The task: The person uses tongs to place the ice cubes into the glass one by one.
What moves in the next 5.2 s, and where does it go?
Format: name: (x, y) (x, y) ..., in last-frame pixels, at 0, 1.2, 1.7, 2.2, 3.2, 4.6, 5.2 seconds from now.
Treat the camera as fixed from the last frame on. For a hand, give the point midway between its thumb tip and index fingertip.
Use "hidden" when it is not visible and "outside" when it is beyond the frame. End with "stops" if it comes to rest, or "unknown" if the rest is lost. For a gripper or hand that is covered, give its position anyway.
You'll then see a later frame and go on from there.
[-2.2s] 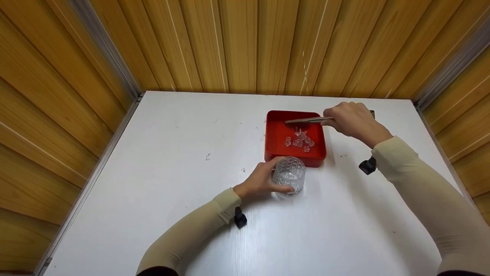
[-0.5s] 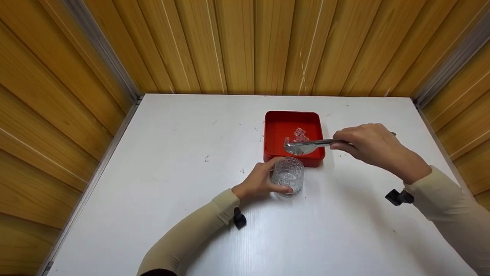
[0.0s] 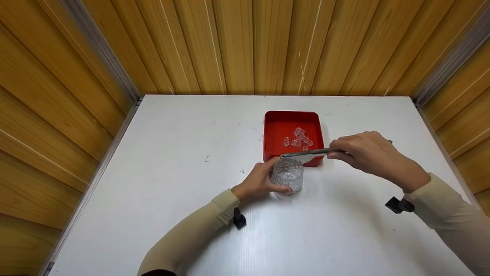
metal tongs: (323, 152) (320, 155) (320, 152) (319, 137) (314, 125) (306, 124) (307, 124)
right hand: (336, 161) (330, 163) (329, 161) (331, 146) (321, 134) (313, 132) (312, 131)

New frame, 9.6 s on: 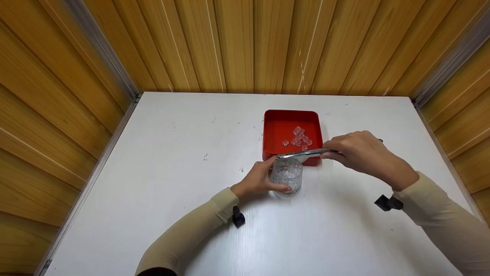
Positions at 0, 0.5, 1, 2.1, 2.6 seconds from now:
metal tongs: (318, 152) (318, 152) (318, 151) (319, 131) (321, 121)
right hand: (328, 161) (328, 163) (326, 161) (330, 142) (331, 132)

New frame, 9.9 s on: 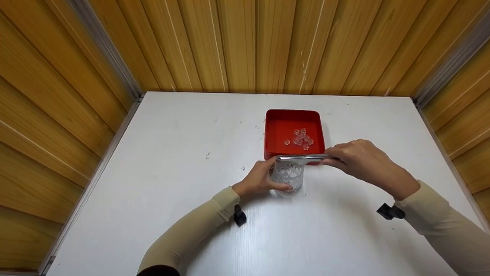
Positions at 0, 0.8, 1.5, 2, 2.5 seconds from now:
metal tongs: (319, 157) (320, 155) (321, 138) (319, 132) (316, 130)
right hand: (326, 166) (330, 164) (333, 148) (329, 142) (322, 138)

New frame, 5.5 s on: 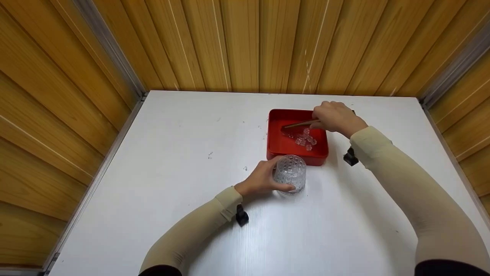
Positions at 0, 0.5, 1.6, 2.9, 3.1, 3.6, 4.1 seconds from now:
metal tongs: (312, 122) (312, 122) (323, 122) (327, 146) (326, 150) (324, 155) (324, 154)
clear ice cube: (291, 136) (292, 136) (297, 130) (296, 153) (294, 157) (292, 162) (292, 162)
right hand: (319, 129) (318, 130) (333, 132) (340, 157) (339, 161) (336, 165) (334, 165)

